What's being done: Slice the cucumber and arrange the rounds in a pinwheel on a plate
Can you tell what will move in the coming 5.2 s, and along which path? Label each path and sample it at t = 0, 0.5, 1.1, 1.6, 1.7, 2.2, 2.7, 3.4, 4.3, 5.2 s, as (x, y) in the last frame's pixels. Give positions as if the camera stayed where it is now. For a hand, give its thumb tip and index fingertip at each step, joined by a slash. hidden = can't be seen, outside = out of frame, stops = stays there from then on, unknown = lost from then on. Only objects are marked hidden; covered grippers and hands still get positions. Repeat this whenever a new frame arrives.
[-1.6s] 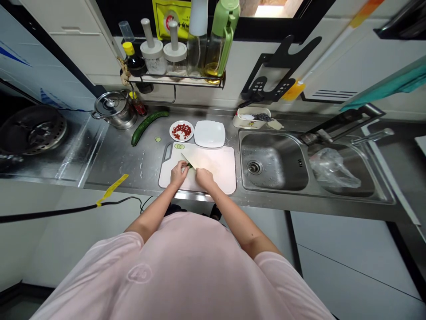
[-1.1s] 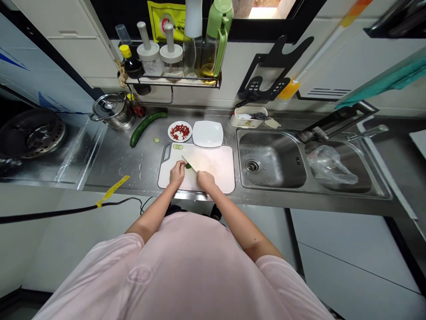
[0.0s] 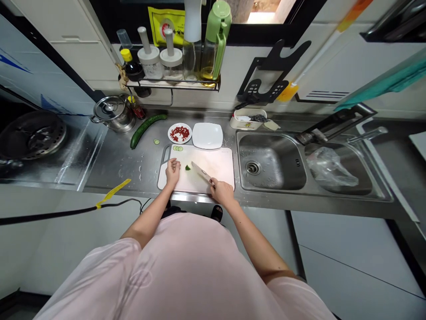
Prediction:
kitchen knife: (203, 173) (209, 177) (207, 172) (207, 171) (208, 171) (208, 170) (209, 171) (208, 171) (195, 172) (191, 173)
thin cucumber round: (202, 171) (202, 167) (189, 158) (182, 148) stops
left hand: (178, 164)/(177, 160) (202, 170)/(203, 163) (189, 158)/(188, 158) (181, 149)/(182, 145) (180, 150)/(181, 145) (182, 151)/(182, 149) (179, 153)/(179, 151) (186, 169)/(186, 163) (186, 169)/(187, 169) (185, 169)/(187, 171)
right hand: (213, 187)/(212, 182) (213, 186)/(213, 173) (216, 185)/(217, 175) (216, 184)/(218, 174) (217, 184)/(218, 174) (217, 183)/(217, 174) (217, 183)/(218, 174) (217, 184)/(218, 175) (203, 182)/(203, 181) (202, 185)/(200, 185)

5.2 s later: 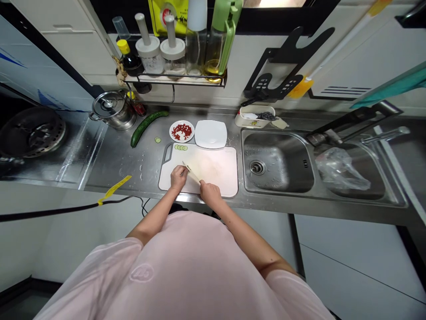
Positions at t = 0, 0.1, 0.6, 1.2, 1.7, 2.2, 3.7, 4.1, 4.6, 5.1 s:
kitchen knife: (193, 174) (193, 174) (191, 172) (190, 170) (189, 169) (190, 170) (188, 165) (192, 171) (187, 165) (193, 171)
right hand: (204, 187)/(202, 186) (204, 188)/(202, 186) (202, 186)/(200, 185) (201, 184)/(198, 183) (199, 181)/(197, 181) (200, 181)/(197, 181) (197, 177)/(195, 177) (202, 183)/(200, 182) (197, 176)/(194, 175) (202, 183)/(200, 182)

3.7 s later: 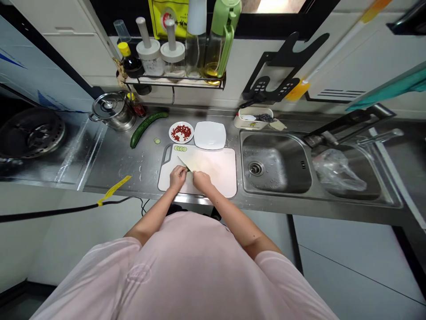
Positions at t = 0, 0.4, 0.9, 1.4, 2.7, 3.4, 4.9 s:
kitchen knife: (187, 166) (191, 172) (186, 166) (192, 171) (200, 178) (200, 177) (209, 174)
thin cucumber round: hidden hidden hidden hidden hidden (199, 172) (186, 149)
left hand: (186, 170)/(187, 172) (185, 170)/(187, 172) (185, 170)/(187, 172) (185, 170)/(187, 171) (186, 170)/(186, 169) (176, 163)/(175, 159) (184, 152)/(184, 148)
right hand: (196, 178)/(194, 178) (201, 184)/(199, 183) (196, 177)/(193, 176) (201, 183)/(199, 183) (209, 191)/(209, 190) (207, 189)/(210, 181) (217, 187)/(219, 178)

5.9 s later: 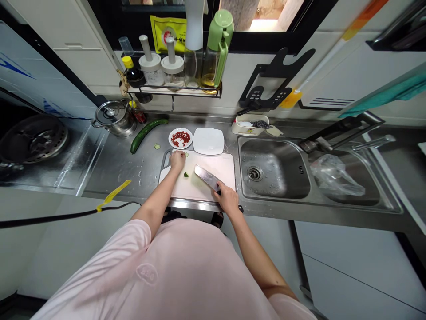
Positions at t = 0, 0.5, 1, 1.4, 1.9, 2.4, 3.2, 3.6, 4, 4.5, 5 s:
kitchen knife: (208, 179) (207, 176) (208, 175) (200, 179) (194, 184) (193, 182) (191, 179) (189, 178) (186, 174) stops
left hand: (183, 155)/(185, 155) (179, 167)/(179, 164) (186, 176)/(187, 175) stops
right hand: (215, 191)/(218, 183) (215, 190)/(216, 184) (214, 187)/(214, 185) (208, 192)/(208, 191) (203, 193)/(203, 193) (203, 194)/(202, 193) (202, 193)/(200, 192) (200, 191)/(198, 190) (198, 187)/(195, 186) stops

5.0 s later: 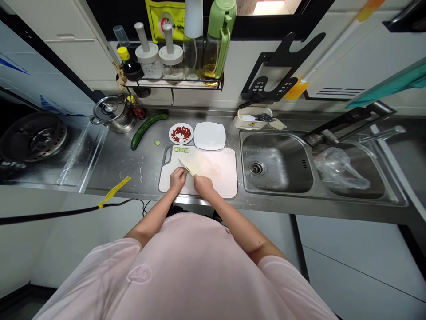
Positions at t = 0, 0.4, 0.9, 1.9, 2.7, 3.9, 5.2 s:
kitchen knife: (188, 169) (189, 171) (189, 171) (191, 172) (187, 168) (191, 171) (203, 174)
left hand: (186, 172)/(187, 173) (186, 172)/(188, 174) (186, 172)/(188, 173) (186, 172)/(187, 173) (186, 172)/(187, 173) (186, 172)/(187, 172) (187, 163)/(186, 158)
right hand: (198, 181)/(196, 181) (200, 183)/(197, 183) (200, 182)/(197, 182) (201, 183)/(198, 183) (197, 178)/(194, 178) (201, 183)/(199, 183) (212, 188)/(214, 177)

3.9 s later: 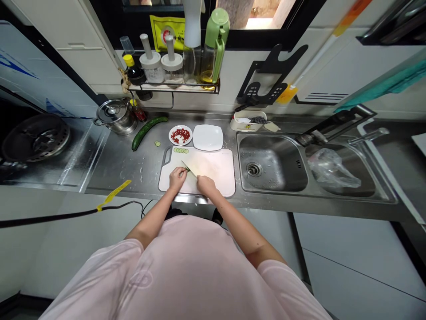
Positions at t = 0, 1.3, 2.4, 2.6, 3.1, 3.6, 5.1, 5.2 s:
kitchen knife: (191, 171) (203, 173) (204, 174) (205, 174) (205, 173) (205, 174) (193, 176) (193, 176)
thin cucumber round: hidden (201, 167) (188, 154) stops
left hand: (186, 171)/(187, 171) (187, 162)/(186, 158) (186, 154)/(186, 152) (186, 152)/(187, 150) (185, 151)/(187, 148) (185, 151)/(187, 150) (185, 171)/(187, 172) (186, 171)/(187, 172)
right hand: (200, 182)/(198, 182) (211, 186)/(213, 176) (214, 187)/(215, 178) (214, 187)/(216, 178) (215, 186)/(216, 178) (215, 186)/(216, 178) (201, 185)/(202, 186) (201, 186)/(202, 186)

